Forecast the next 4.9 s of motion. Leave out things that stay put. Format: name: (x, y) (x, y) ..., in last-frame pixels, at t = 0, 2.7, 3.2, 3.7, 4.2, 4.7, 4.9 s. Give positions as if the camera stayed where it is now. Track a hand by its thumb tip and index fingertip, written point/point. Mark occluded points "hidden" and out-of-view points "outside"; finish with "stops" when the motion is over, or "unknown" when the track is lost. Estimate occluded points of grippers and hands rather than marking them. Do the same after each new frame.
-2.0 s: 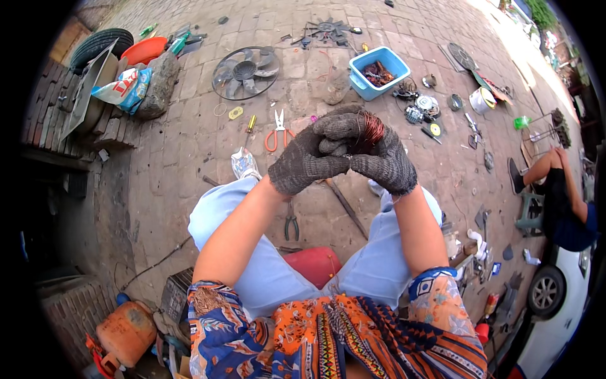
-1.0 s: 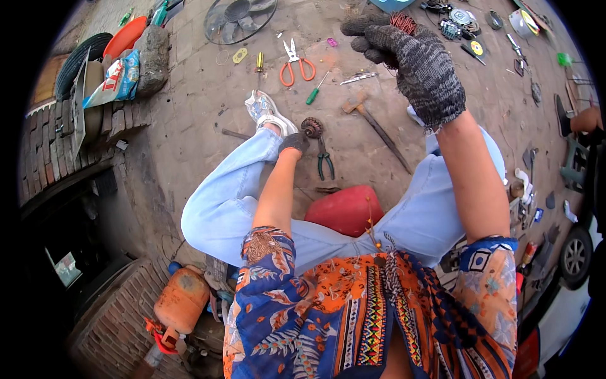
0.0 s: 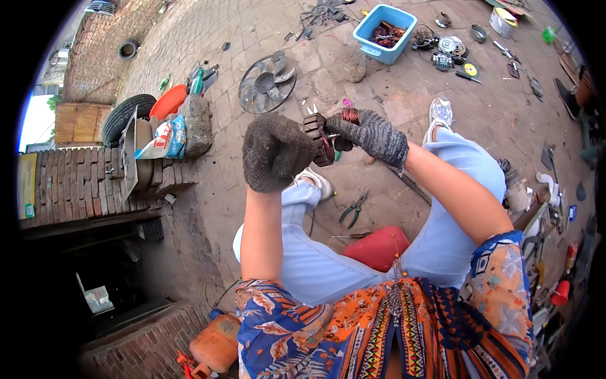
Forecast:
motor rotor with copper windings: (319, 139) (340, 112) (319, 118) stops
coiled bundle of copper wire: (349, 117) hidden (390, 94) (390, 103) (390, 105) (387, 100) (384, 99)
left hand: (258, 140)/(282, 137) (367, 139)/(303, 82) (353, 143)/(288, 88) (352, 150)/(292, 90) (349, 149)/(292, 90) stops
right hand: (331, 124)/(329, 132) (353, 125)/(338, 108) (354, 110)/(353, 105) (346, 136)/(345, 111) (345, 136)/(345, 112) (353, 109)/(354, 109) (352, 109)/(350, 107)

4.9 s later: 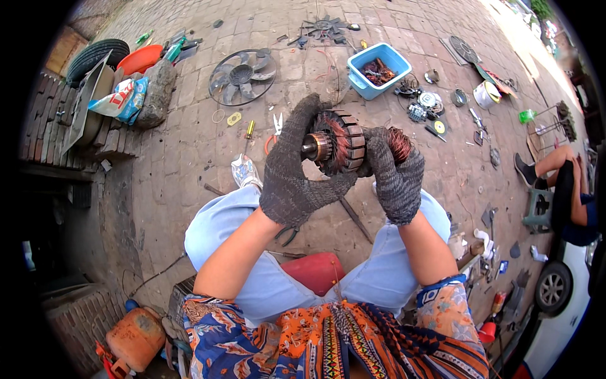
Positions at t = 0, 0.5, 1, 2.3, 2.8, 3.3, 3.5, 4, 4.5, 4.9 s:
motor rotor with copper windings: (334, 142) (329, 140) (327, 139) (332, 142) (335, 143) (338, 145) (339, 146) (338, 147) (341, 151) (356, 163)
coiled bundle of copper wire: (399, 144) (390, 142) (382, 142) hidden hidden hidden hidden hidden hidden hidden
left hand: (349, 178)/(313, 104) (355, 174)/(306, 102) (349, 170)/(303, 102) (348, 181)/(313, 101) (347, 180)/(314, 102) (348, 183)/(320, 103) (349, 182)/(321, 105) (352, 182)/(320, 106) (354, 193)/(324, 109) (356, 206)/(337, 121)
right hand: (367, 143)/(360, 138) (364, 140)/(354, 139) (361, 140)/(350, 153) (362, 141)/(355, 150) (362, 137)/(345, 139) (360, 139)/(342, 138) (359, 140)/(342, 138) (360, 135)/(333, 133) (370, 136)/(334, 131) (381, 141)/(348, 135)

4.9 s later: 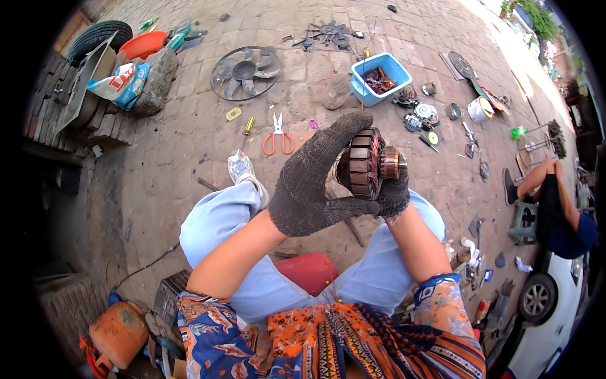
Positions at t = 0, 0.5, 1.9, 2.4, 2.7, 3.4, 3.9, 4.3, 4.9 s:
motor rotor with copper windings: (369, 164) (373, 177) (367, 183) (356, 161) (356, 161) (353, 155) (357, 158) (360, 159) (362, 158)
left hand: (371, 203)/(362, 122) (365, 214)/(371, 142) (365, 220)/(370, 154) (362, 208)/(339, 113) (362, 202)/(350, 113) (353, 189)/(344, 110) (352, 191)/(352, 113) (351, 187)/(349, 116) (352, 182)/(350, 117)
right hand: (390, 146)/(360, 138) (377, 152)/(358, 147) (357, 177)/(350, 157) (354, 178)/(340, 151) (352, 172)/(342, 151) (373, 146)/(346, 139) (360, 156)/(349, 143) (373, 159)/(357, 142) (375, 162)/(359, 147)

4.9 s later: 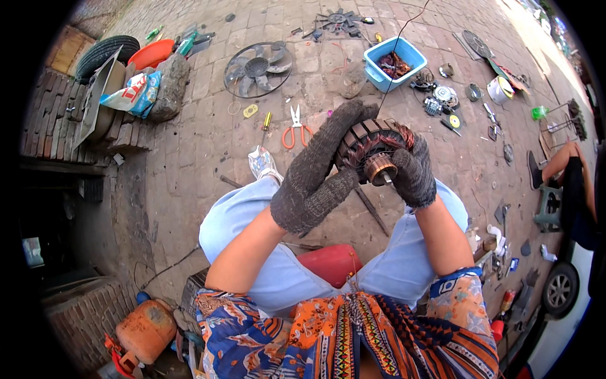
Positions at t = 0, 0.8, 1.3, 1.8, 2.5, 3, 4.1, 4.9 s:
motor rotor with copper windings: (371, 149) (366, 154) (367, 155) (372, 161) (363, 153) (359, 143) stops
coiled bundle of copper wire: (404, 135) (397, 135) (392, 133) (395, 134) (397, 134) (394, 134) hidden hidden
left hand: (360, 175)/(354, 107) (353, 179)/(357, 120) (356, 177)/(361, 122) (357, 185)/(369, 132) (352, 177)/(358, 123) (351, 166)/(343, 106) (362, 174)/(348, 106) (363, 175)/(345, 101)
right hand: (386, 152)/(370, 136) (370, 164)/(364, 140) (369, 159)/(360, 132) (368, 194)/(360, 133) (366, 184)/(363, 135) (362, 169)/(359, 139) (392, 143)/(351, 130) (391, 148)/(348, 128)

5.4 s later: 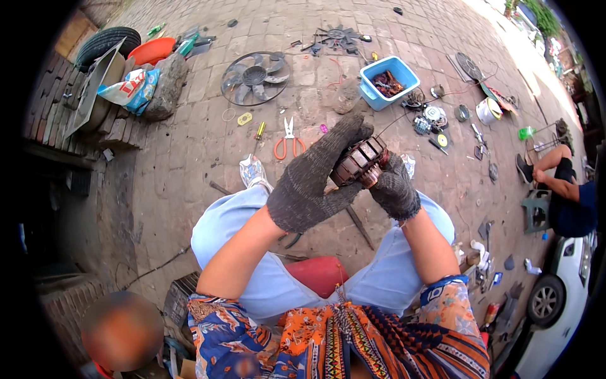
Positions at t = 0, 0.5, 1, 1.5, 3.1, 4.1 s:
motor rotor with copper windings: (359, 163) (360, 164) (360, 165) (359, 165) (351, 165) (349, 171)
coiled bundle of copper wire: (383, 154) (390, 152) (394, 153) (392, 154) (390, 156) (409, 166)
left hand: (358, 184)/(360, 126) (355, 187)/(361, 127) (357, 185)/(363, 133) (352, 185)/(361, 132) (347, 181)/(350, 131) (345, 191)/(343, 144)
right hand: (363, 174)/(353, 154) (362, 183)/(360, 156) (359, 189)/(362, 157) (355, 190)/(360, 157) (351, 196)/(360, 145) (358, 208)/(369, 143)

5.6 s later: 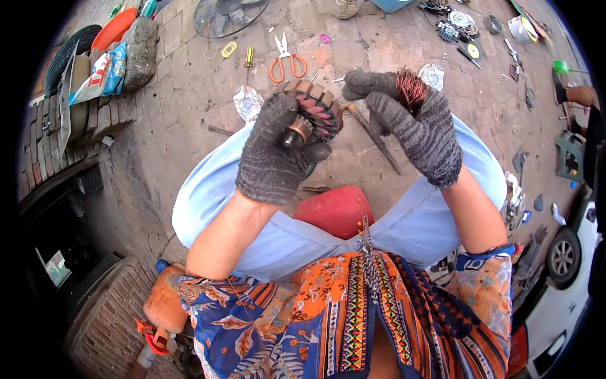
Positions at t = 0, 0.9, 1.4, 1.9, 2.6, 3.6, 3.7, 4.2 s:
motor rotor with copper windings: (312, 114) (142, 138) (188, 141) (196, 140) (211, 123) (223, 131) (224, 129) (222, 126)
coiled bundle of copper wire: (410, 90) (320, 129) (335, 93) (344, 76) (358, 97) (378, 115) (383, 117) (389, 123)
green-handled screwdriver: hidden (321, 85) (323, 87) (310, 71) (293, 128) (302, 139) stops
left hand: (284, 103)/(301, 101) (127, 163)/(135, 139) (149, 170)/(167, 148) (152, 144)/(181, 117) (169, 129)/(190, 102) (177, 127)/(208, 103) (175, 127)/(204, 102) (177, 132)/(202, 101)
right hand: (372, 102)/(357, 86) (311, 138)/(312, 134) (314, 98)/(329, 99) (323, 79)/(321, 86) (331, 155)/(323, 128) (343, 169)/(327, 142) (341, 171)/(323, 143) (341, 157)/(323, 134)

